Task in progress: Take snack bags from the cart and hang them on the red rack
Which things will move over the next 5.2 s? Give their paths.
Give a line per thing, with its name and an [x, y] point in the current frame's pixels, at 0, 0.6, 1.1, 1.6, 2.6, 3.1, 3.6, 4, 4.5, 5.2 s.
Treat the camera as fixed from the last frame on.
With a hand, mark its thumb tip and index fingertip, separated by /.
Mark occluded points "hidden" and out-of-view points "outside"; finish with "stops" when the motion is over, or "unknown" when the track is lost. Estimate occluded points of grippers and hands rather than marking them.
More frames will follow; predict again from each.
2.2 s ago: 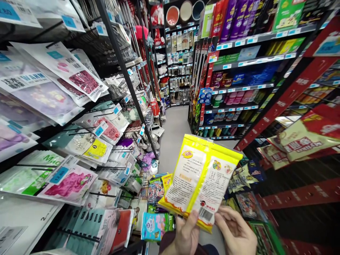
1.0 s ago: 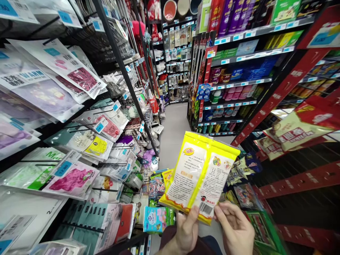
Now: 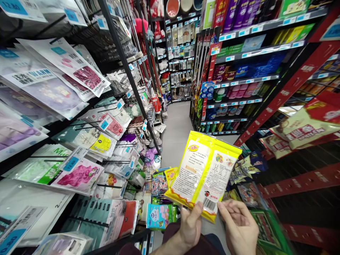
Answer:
right hand: [218, 206]/[227, 206] [213, 200]/[211, 199] [212, 198]/[210, 203] [211, 198]/[213, 209] [212, 200]/[213, 212] [211, 199]/[212, 211] [212, 200]/[213, 211] [212, 200]/[213, 211] [212, 201]/[212, 210] [214, 202]/[216, 207]

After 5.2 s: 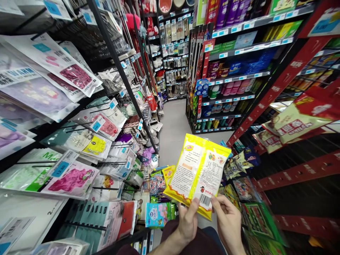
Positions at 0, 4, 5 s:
yellow snack bag: [198, 176] [225, 201] [225, 208]
left hand: [197, 199]/[187, 180] [211, 222]/[239, 227] [214, 231]/[230, 239]
right hand: [210, 200]/[212, 205] [209, 213]/[218, 196] unknown

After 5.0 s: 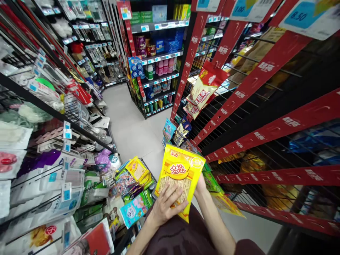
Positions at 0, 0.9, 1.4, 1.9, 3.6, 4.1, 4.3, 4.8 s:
yellow snack bag: [179, 180] [199, 182] [225, 203] [241, 212] stops
left hand: [177, 204]/[187, 203] [186, 196]/[193, 191] [218, 199]/[222, 194] [241, 216]/[242, 210] [255, 217]/[250, 209] [250, 214]/[247, 207] [248, 214]/[245, 206] [250, 218]/[248, 210]

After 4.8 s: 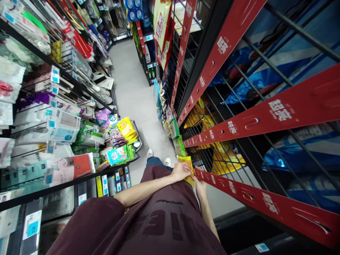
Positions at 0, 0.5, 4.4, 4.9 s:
light blue snack bag: [117, 155] [117, 155] hidden [124, 162]

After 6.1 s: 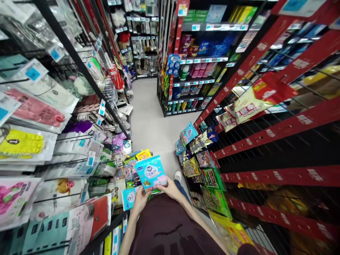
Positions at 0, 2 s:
light blue snack bag: [151, 174] [172, 168]
left hand: [151, 190]/[148, 185] [162, 183]/[163, 181]
right hand: [159, 185]/[160, 177] [170, 186]/[170, 185]

